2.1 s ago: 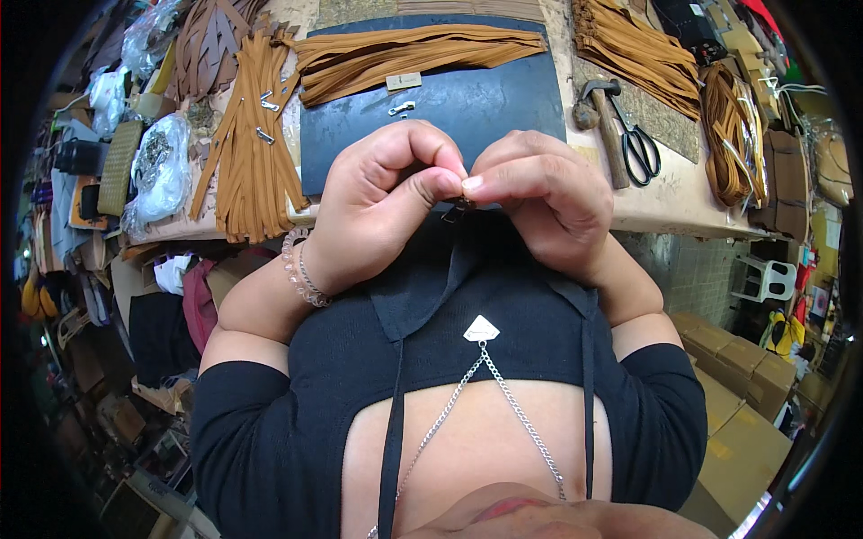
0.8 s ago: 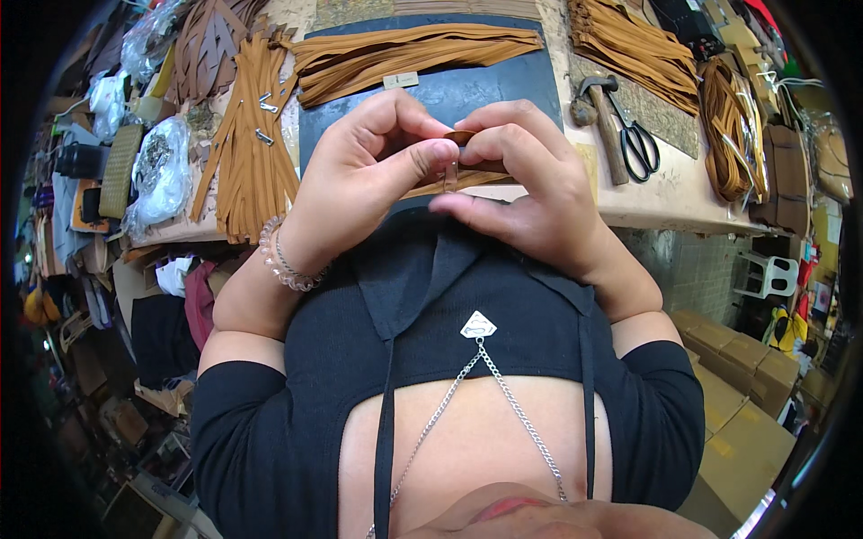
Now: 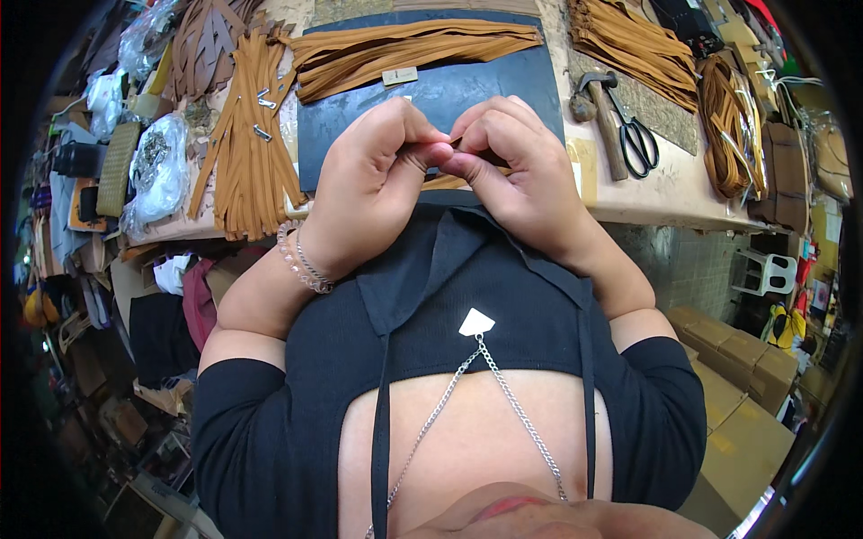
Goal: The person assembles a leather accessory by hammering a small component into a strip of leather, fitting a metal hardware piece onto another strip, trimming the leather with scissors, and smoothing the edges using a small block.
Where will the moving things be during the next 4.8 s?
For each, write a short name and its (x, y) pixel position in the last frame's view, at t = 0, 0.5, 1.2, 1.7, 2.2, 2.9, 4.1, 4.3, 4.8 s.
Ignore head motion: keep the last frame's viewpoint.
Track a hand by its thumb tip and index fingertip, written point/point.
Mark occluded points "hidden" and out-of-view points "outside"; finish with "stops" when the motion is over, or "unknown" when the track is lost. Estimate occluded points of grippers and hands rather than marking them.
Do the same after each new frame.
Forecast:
brown zipper tape strip: (461, 146) (463, 131) (466, 134) (437, 130) (438, 125) (449, 117) (449, 135) stops
metal zipper slider: (455, 139) (459, 134) (443, 134) (433, 134) (434, 129) hidden (433, 147) (430, 149) (439, 149)
left hand: (433, 153)/(432, 148) (422, 108)/(443, 97) (434, 141)/(451, 128) (421, 125)/(423, 119) (411, 118)/(420, 111) (440, 120)/(455, 110) (427, 154)/(425, 143) (420, 159)/(419, 145) (433, 154)/(425, 148)
right hand: (458, 163)/(470, 154) (459, 150)/(481, 155) (459, 150)/(475, 147) (443, 143)/(460, 146) (442, 140)/(456, 149) (451, 142)/(470, 152) (456, 154)/(472, 123) (451, 162)/(462, 131) (459, 162)/(464, 147)

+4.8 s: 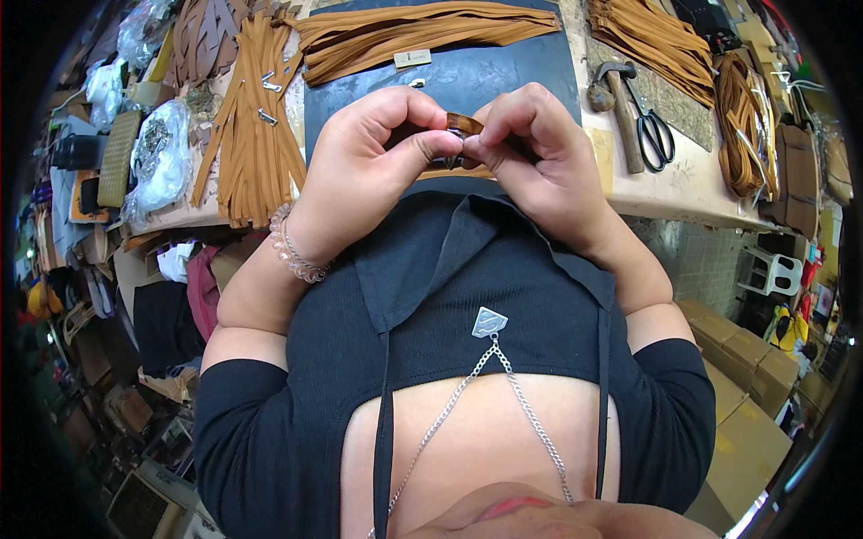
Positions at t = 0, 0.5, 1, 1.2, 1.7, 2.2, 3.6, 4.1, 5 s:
brown zipper tape strip: (464, 125) (463, 123) (472, 144) (476, 144) (453, 133) (479, 131) (483, 143) (484, 158) (481, 171)
metal zipper slider: (457, 137) (457, 143) (437, 168) (438, 173) (443, 147) (472, 140) hidden (472, 158) (469, 165)
left hand: (450, 142)/(442, 136) (448, 139)/(451, 120) (410, 147)/(442, 136) (402, 144)/(443, 138) (425, 117)/(449, 127) (375, 160)/(397, 106) (448, 157)/(453, 132) (450, 168)/(443, 153) (450, 163)/(454, 139)
right hand: (478, 151)/(484, 136) (475, 139)/(489, 120) (447, 160)/(459, 121) (448, 163)/(446, 142) (453, 152)/(447, 153) (476, 150)/(467, 146) (471, 168)/(473, 147) (494, 171)/(478, 141) (510, 156)/(480, 144)

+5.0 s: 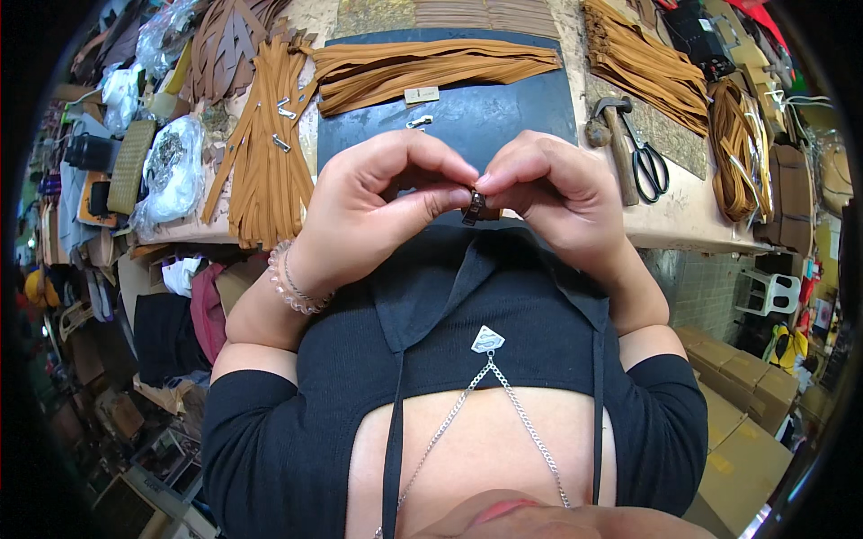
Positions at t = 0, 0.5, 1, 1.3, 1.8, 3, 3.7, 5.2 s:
brown zipper tape strip: (485, 209) (477, 210) (480, 196) (489, 196) (476, 175) (444, 140) (449, 198) (446, 159)
left hand: (457, 201)/(462, 179) (466, 185)/(466, 185) (459, 200)/(470, 166) (451, 211)/(458, 191) (452, 200)/(454, 190) (435, 130)/(435, 134) (440, 164)/(435, 162) (440, 139)/(438, 144)
right hand: (511, 195)/(485, 184) (510, 193)/(482, 188) (497, 195)/(511, 180) (491, 212)/(525, 193) (468, 226)/(477, 195) (441, 152)/(446, 149) (453, 173)/(452, 177) (457, 156)/(444, 156)

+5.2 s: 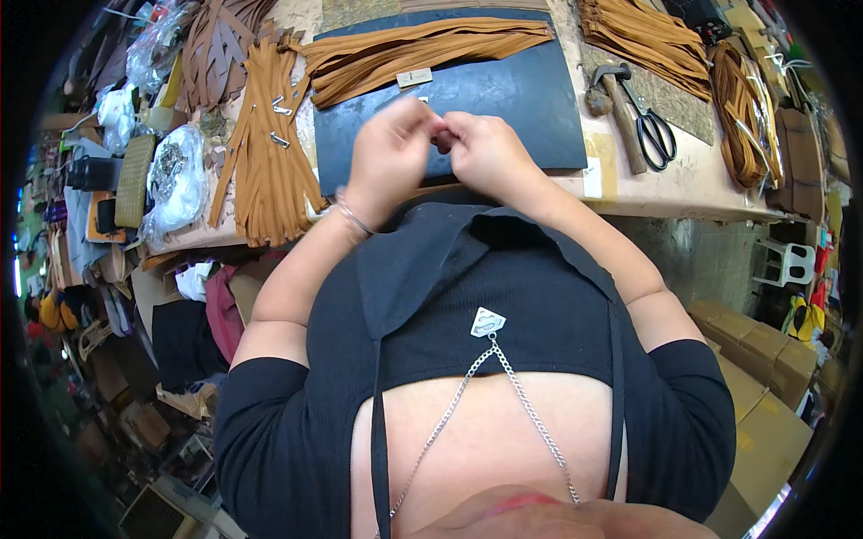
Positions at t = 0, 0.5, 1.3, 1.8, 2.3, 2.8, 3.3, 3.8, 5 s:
brown zipper tape strip: (444, 139) (446, 135) (447, 121) (438, 112) (437, 104) (441, 111) (432, 126) (434, 132) (442, 140)
metal zipper slider: hidden hidden hidden hidden (426, 113) (439, 118) hidden hidden (426, 148)
left hand: (435, 119)/(433, 124) (431, 116)/(431, 126) (428, 112)/(427, 115) (424, 104)/(426, 108) (410, 97)/(413, 105) (398, 102)/(422, 106) (423, 126)/(422, 123) (416, 120)/(417, 120) (422, 157)/(418, 146)
right hand: (455, 135)/(442, 136) (450, 135)/(444, 138) (445, 125)/(439, 126) (447, 128)/(438, 130) (447, 120)/(453, 121) (445, 129)/(468, 140) (427, 147)/(443, 143) (429, 146)/(441, 156) (459, 152)/(444, 135)

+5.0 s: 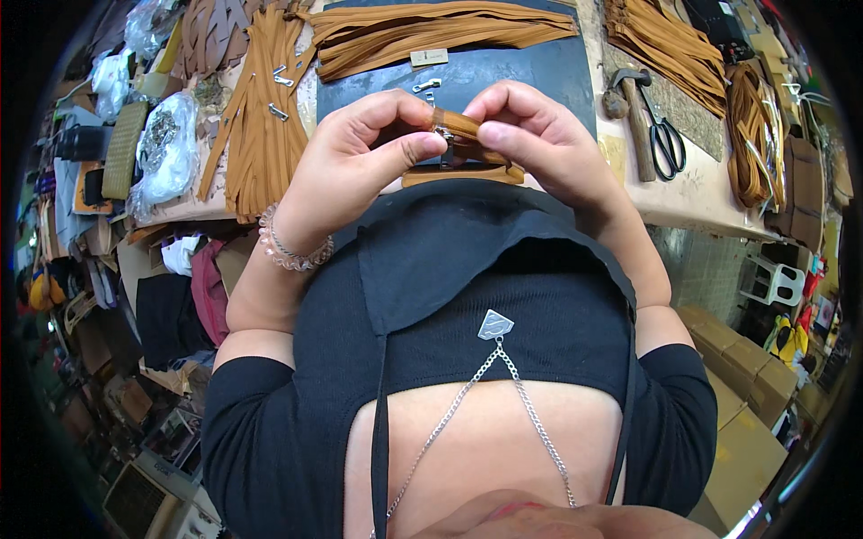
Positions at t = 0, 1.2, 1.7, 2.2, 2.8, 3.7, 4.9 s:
brown zipper tape strip: (461, 127) (452, 122) (451, 116) (456, 119) (441, 99) (438, 102) (455, 120)
metal zipper slider: (442, 133) (451, 139) (434, 135) (432, 121) (431, 108) hidden (455, 125)
left hand: (437, 143)/(433, 131) (445, 142)/(431, 129) (428, 117)/(429, 115) (430, 129)/(445, 125) (429, 95)/(432, 99) (418, 104)/(427, 107) (440, 124)/(446, 106)
right hand: (479, 142)/(462, 121) (465, 145)/(466, 133) (450, 151)/(469, 129) (455, 134)/(460, 139) (444, 113)/(453, 116) (444, 120)/(455, 127) (460, 139)/(475, 162)

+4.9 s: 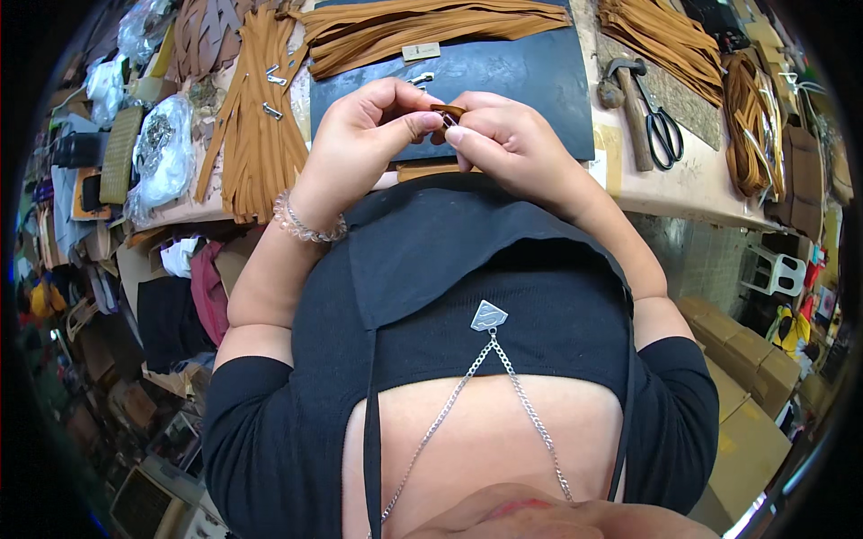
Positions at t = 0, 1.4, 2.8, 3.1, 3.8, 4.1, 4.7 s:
brown zipper tape strip: (448, 115) (446, 117) (473, 150) (474, 150) (475, 136) (477, 142) (474, 134)
metal zipper slider: (448, 120) (443, 89) (482, 134) (482, 132) (478, 120) (482, 124) (480, 114)
black scissors: (657, 125) (657, 125) (585, 192) (582, 180) (587, 164) (570, 169) (564, 163)
left hand: (433, 119)/(438, 101) (441, 97)/(442, 97) (478, 144)/(474, 140) (480, 146)/(473, 146) (472, 134)/(470, 126) (477, 139)/(472, 132) (475, 127)/(471, 125)
right hand: (453, 133)/(469, 157) (658, 102)/(662, 97) (637, 257)/(579, 205) (627, 261)/(581, 191) (611, 239)/(584, 187) (598, 247)/(572, 184) (583, 231)/(576, 181)

